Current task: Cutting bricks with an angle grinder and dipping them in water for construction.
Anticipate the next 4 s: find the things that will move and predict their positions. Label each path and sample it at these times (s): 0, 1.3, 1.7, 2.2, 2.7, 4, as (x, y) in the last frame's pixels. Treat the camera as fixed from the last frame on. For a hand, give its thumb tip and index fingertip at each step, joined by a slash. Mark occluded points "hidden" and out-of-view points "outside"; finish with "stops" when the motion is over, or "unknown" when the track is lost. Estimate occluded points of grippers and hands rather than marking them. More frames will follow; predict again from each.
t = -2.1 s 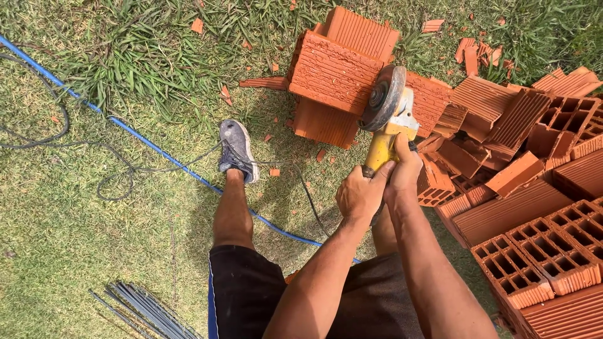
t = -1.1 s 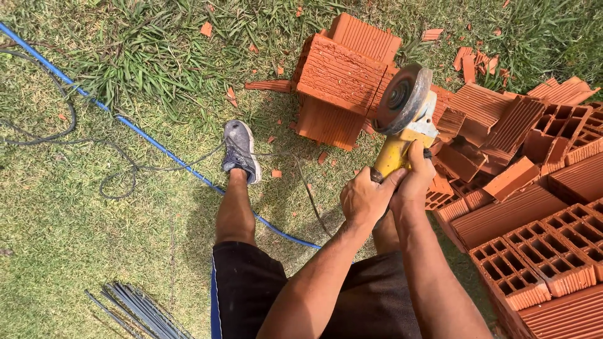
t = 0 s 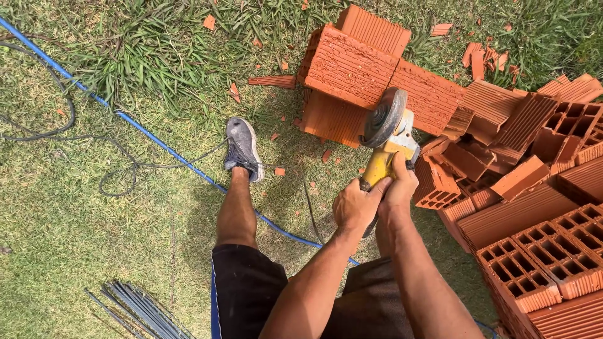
yellow angle grinder: (388, 141) (400, 118) (404, 113) (414, 98) (353, 72) (177, 65)
left hand: (387, 177)/(367, 194) (407, 153)/(384, 176) (413, 148)/(389, 172) (426, 133)/(400, 155) (352, 152)/(319, 147) (177, 102)/(161, 94)
right hand: (395, 146)/(393, 167) (409, 126)/(402, 138) (413, 115)/(404, 129) (424, 99)/(417, 113) (345, 98)/(342, 96) (427, 195)/(419, 193)

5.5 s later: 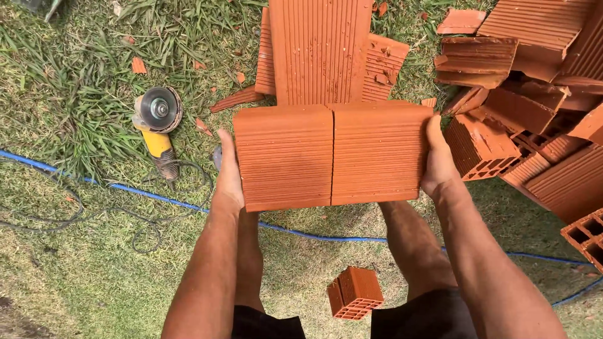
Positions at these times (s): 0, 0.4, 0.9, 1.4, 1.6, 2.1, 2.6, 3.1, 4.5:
hollow clay brick half: (284, 157) (309, 146) (342, 103) (341, 100) (341, 102) (358, 116) (399, 223) (332, 106) hidden
hollow clay brick half: (379, 153) (404, 139) (436, 98) (432, 100) (430, 100) (448, 109) (557, 196) (421, 100) outside
left hand: (221, 128)/(253, 136) (236, 120)/(257, 99) (296, 81)/(276, 77) (295, 72)/(285, 75) (315, 78)/(291, 73) (342, 103)/(308, 83) (384, 228)/(321, 165) (299, 114)/(282, 96) unknown
right hand: (438, 112)/(411, 117) (451, 119)/(435, 112) (484, 64)/(450, 70) (473, 67)/(453, 66) (470, 69)/(451, 69) (489, 80)/(462, 78) (563, 190)/(566, 187) (468, 90)/(447, 67) outside

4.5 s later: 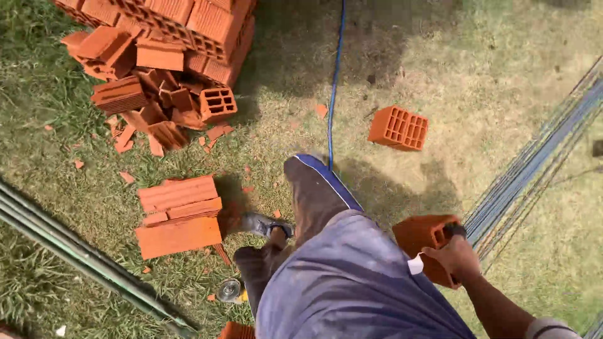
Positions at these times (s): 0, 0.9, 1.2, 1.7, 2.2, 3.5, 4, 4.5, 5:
hollow clay brick half: hidden (314, 207) (344, 141) (377, 77) (376, 92) (369, 117) (365, 120) (361, 123) (360, 122)
hollow clay brick half: (429, 247) (509, 208) (525, 200) (523, 200) (466, 158) (438, 140) (435, 146) (433, 150) (436, 144)
right hand: (422, 249)/(450, 247) (505, 212)/(524, 224) (522, 203)/(553, 219) (523, 199)/(551, 212) (462, 158)/(481, 167) (424, 141)/(437, 144) (423, 148)/(435, 150) (417, 151)/(433, 153) (426, 146)/(435, 147)

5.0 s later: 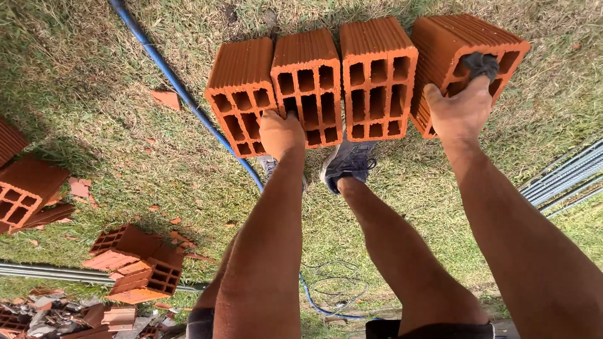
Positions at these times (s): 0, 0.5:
right hand: (432, 88)/(464, 82) (400, 105)/(424, 95)

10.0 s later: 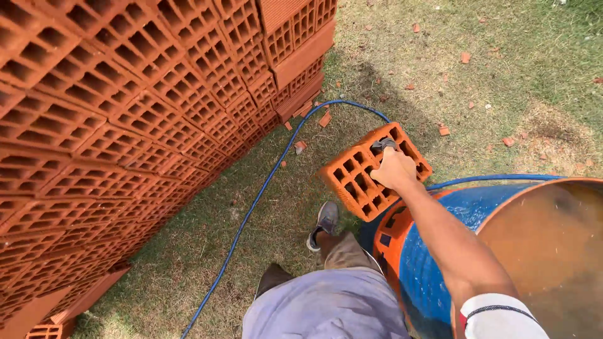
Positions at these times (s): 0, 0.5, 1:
hollow clay brick half: (398, 158) (499, 109) (577, 85)
hollow clay brick half: (356, 184) (451, 122) (530, 83)
right hand: (373, 175)/(388, 158) (469, 116)/(495, 111) (545, 79)/(572, 87)

